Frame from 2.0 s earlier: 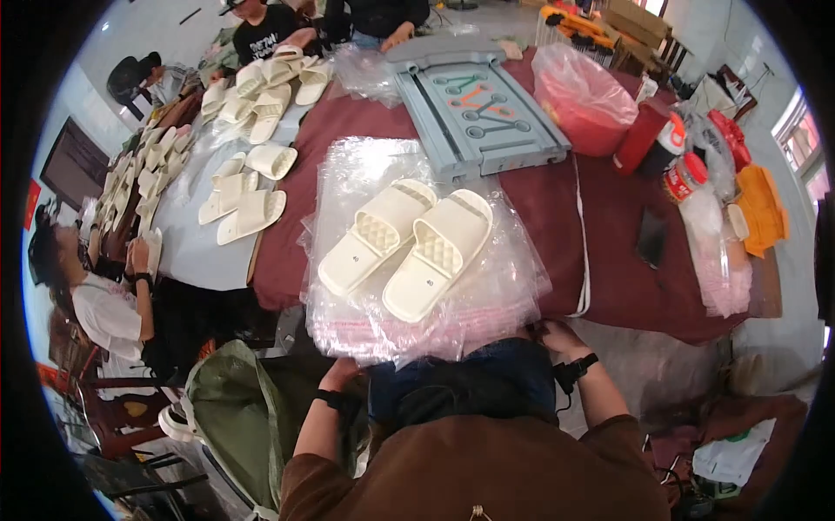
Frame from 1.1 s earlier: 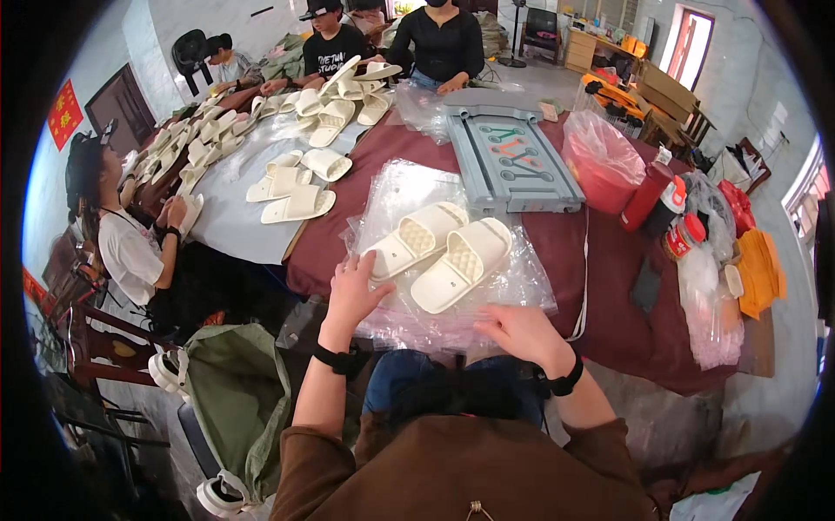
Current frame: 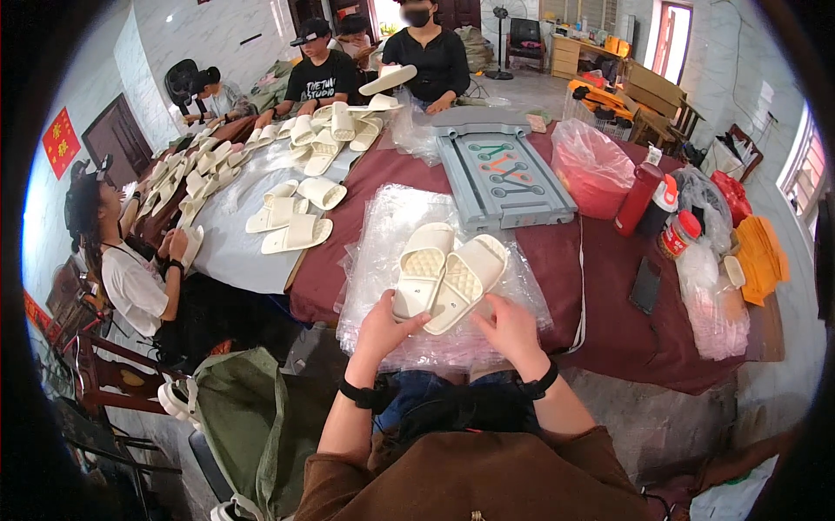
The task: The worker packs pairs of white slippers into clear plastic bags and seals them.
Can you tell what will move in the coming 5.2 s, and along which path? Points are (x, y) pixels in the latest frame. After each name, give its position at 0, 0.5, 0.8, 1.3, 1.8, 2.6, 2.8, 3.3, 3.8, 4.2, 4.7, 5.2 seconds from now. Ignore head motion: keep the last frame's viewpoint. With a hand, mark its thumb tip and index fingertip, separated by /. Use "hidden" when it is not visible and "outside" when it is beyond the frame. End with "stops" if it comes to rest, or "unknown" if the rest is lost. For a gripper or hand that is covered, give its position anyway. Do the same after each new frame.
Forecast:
white slipper: (423, 271) (437, 279) (434, 277) (445, 286) (444, 284) (546, 311) (564, 327) (541, 374) (489, 374) (445, 313) (416, 275) (284, 311)
white slipper: (467, 283) (483, 271) (476, 279) (487, 266) (493, 275) (560, 271) (578, 282) (562, 307) (510, 324) (486, 286) (464, 250) (325, 284)
clear plastic bag: (437, 280) (437, 280) (437, 280) (437, 280) (437, 280) (432, 281) (439, 283) (431, 281) (442, 280) (470, 302) (444, 305) (337, 320)
left hand: (427, 318)/(393, 292) (445, 321)/(422, 308) (441, 312)/(414, 300) (435, 308)/(422, 292) (449, 321)/(431, 297) (455, 352)/(462, 331) (428, 357)/(433, 341) (428, 331)/(428, 296) (429, 328)/(440, 304) (481, 381)/(510, 356) (414, 335)/(397, 295) (329, 324)/(332, 302)
right hand: (475, 315)/(487, 301) (486, 290)/(505, 275) (491, 284)/(506, 261) (509, 260)/(514, 243) (487, 281)/(500, 270) (565, 297)/(558, 308) (579, 314)/(568, 307) (555, 349)/(551, 330) (510, 360)/(507, 343) (465, 315)/(476, 309) (447, 261)/(456, 267) (434, 325)/(414, 304)

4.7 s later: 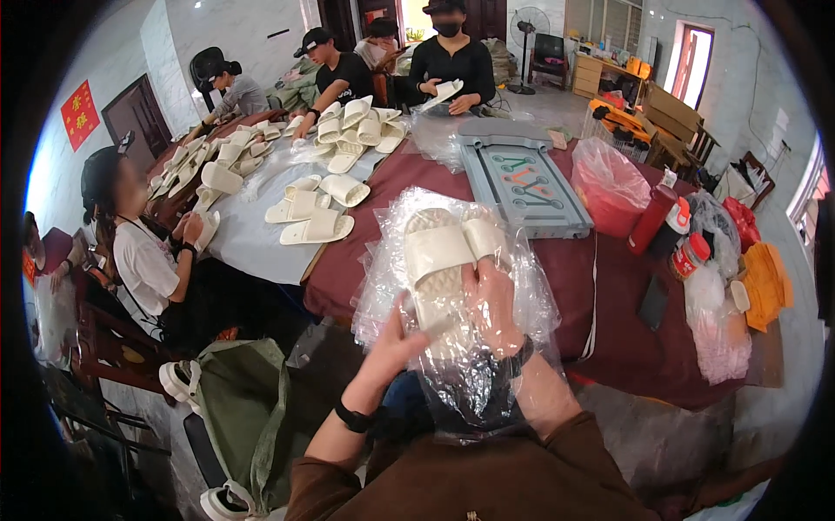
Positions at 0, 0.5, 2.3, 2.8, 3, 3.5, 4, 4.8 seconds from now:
white slipper: (440, 274) (311, 294) hidden hidden hidden hidden hidden hidden
white slipper: (487, 254) (349, 274) hidden hidden hidden hidden hidden hidden
clear plastic bag: (463, 306) (352, 314) hidden hidden hidden hidden hidden hidden
bundle of clear plastic bags: hidden hidden (439, 136) (439, 136) (439, 136) (439, 136) (439, 136) (418, 142)
left hand: (432, 333)/(417, 293) (349, 315)/(353, 294) (291, 283)/(293, 272) (252, 324)/(257, 307) (239, 343)/(243, 341) (364, 229)/(356, 220) (370, 249)/(371, 243) (419, 198)/(379, 205)
right hand: (469, 263)/(476, 270) (453, 324)/(435, 302) (478, 324)/(474, 299) (448, 332)/(437, 301) (450, 302)/(447, 264) (490, 204)/(494, 188) (416, 213)/(407, 185) (425, 230)/(427, 215)

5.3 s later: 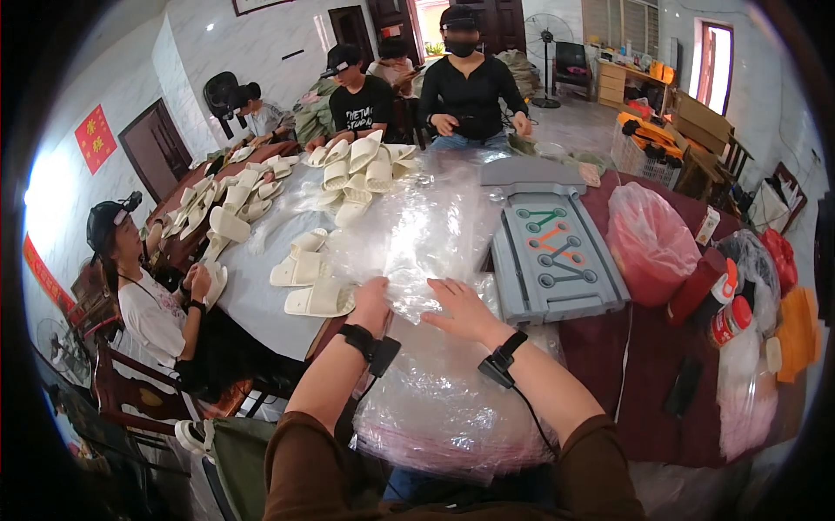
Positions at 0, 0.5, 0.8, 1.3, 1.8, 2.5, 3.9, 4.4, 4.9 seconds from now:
bundle of clear plastic bags: (411, 247) (365, 132) (380, 65) (378, 146) (378, 174) (436, 174) stops
clear plastic bag: hidden hidden hidden hidden hidden (385, 154) (513, 225) (452, 361) (455, 363)
left hand: (378, 295)/(376, 282) (317, 176)/(324, 172) (361, 130)/(360, 119) (382, 190)/(376, 179) (376, 209)/(373, 205) (391, 194)/(393, 187) (384, 293)/(384, 279) (377, 338)/(397, 323) (393, 371)/(374, 341)
right hand: (414, 320)/(421, 283) (434, 356)/(439, 315) (445, 380)/(446, 343) (451, 381)/(450, 343) (446, 384)/(445, 349) (450, 382)/(449, 349) (610, 290)/(646, 238) (443, 450)/(411, 458) (485, 371)/(507, 333)

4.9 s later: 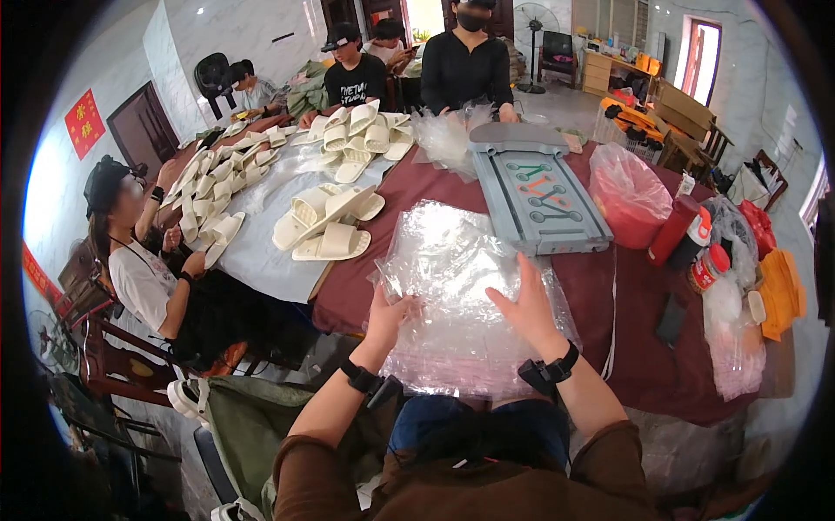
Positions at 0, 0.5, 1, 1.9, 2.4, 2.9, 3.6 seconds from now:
white slipper: (303, 216) (303, 216) (289, 223) (310, 219) (449, 288) (464, 299) (447, 293)
white slipper: (337, 212) (337, 212) (337, 208) (408, 179) (517, 273) (513, 284) (501, 278)
left hand: (408, 299)/(390, 274) (417, 306)/(376, 267) (327, 233)/(313, 207) (395, 210)/(370, 173) (499, 299)/(476, 265) (461, 359)/(450, 317) (465, 354)/(445, 314)
right hand: (496, 289)/(516, 252) (519, 285)/(498, 254) (502, 331)/(481, 319) (493, 334)/(476, 319) (514, 313)/(507, 301) (520, 287)/(532, 267) (483, 290)/(493, 277)

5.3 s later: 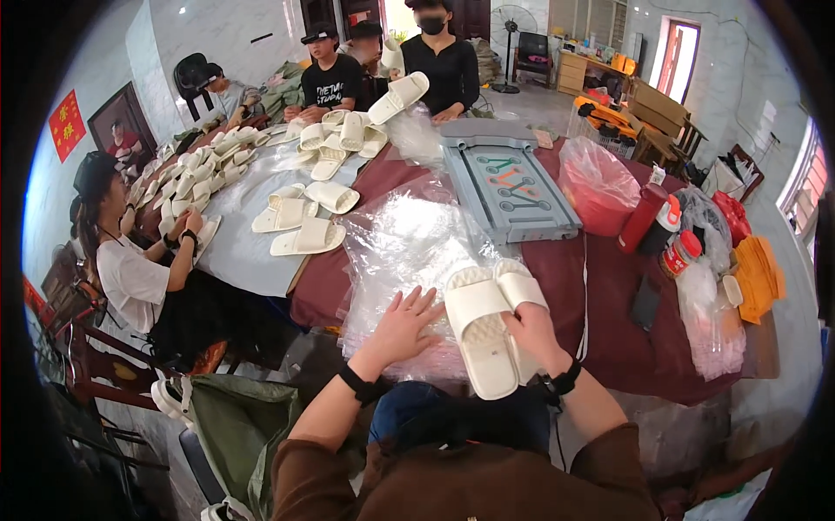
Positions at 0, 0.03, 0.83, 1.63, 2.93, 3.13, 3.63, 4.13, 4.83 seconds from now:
clear plastic bag: (420, 274) (423, 274) (438, 280) (434, 293) (438, 311) (441, 315) (440, 323) (441, 306) (440, 307)
white slipper: (480, 331) (484, 331) (478, 393) (398, 277) (398, 288) (406, 294) (407, 294) (410, 309) (410, 310)
white slipper: (524, 313) (527, 313) (510, 347) (445, 252) (451, 281) (459, 285) (460, 285) (465, 298) (462, 297)
left hand: (434, 338)/(444, 302) (434, 337)/(444, 302) (437, 320)/(453, 297) (449, 361)/(482, 337) (369, 372)/(366, 335) (366, 375)/(365, 338) (363, 375)/(357, 336) (366, 347)/(377, 350) (370, 339)/(375, 338)
right hand: (497, 313)/(510, 320) (502, 316)/(514, 322) (497, 372)/(506, 367) (421, 269)/(434, 272) (507, 328)/(514, 306) (515, 327)/(515, 305) (525, 343)/(513, 325) (517, 315)/(517, 325) (468, 336)/(475, 317)

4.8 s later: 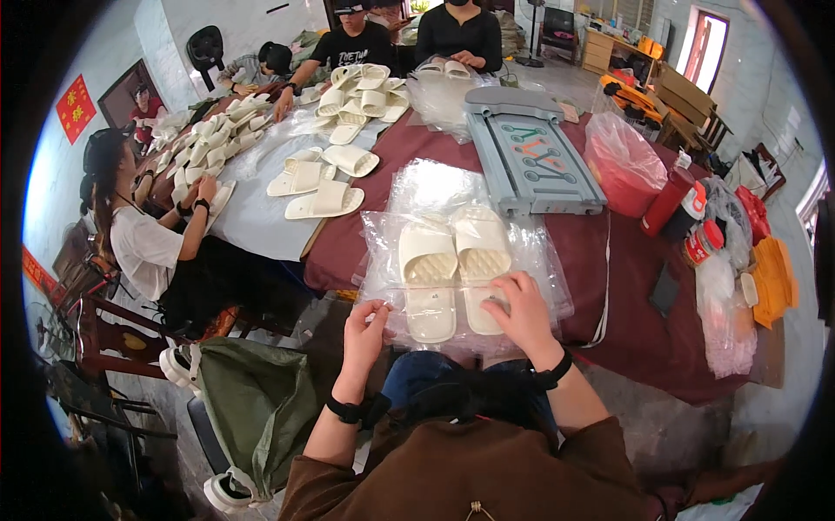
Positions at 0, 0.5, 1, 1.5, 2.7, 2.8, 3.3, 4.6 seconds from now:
clear plastic bag: (459, 276) (460, 278) (461, 270) (467, 272) (258, 394) (291, 403) hidden hidden
white slipper: (428, 277) (431, 282) (433, 273) (437, 271) (256, 392) (283, 400) hidden hidden
white slipper: (483, 267) (484, 271) (484, 262) (503, 259) (269, 403) (301, 407) hidden hidden
left hand: (384, 306)/(390, 306) (394, 288)/(405, 294) (425, 306)/(420, 303) (402, 301)/(419, 287) (264, 392)/(255, 397) (289, 403)/(285, 409) (349, 355)/(354, 363) (349, 232)/(329, 218)
right hand: (486, 307)/(494, 288) (488, 304)/(499, 285) (490, 305)/(504, 281) (498, 293)/(514, 260) (491, 300)/(493, 278) (490, 302)/(494, 278) (499, 301)/(501, 279) (488, 306)/(495, 281)

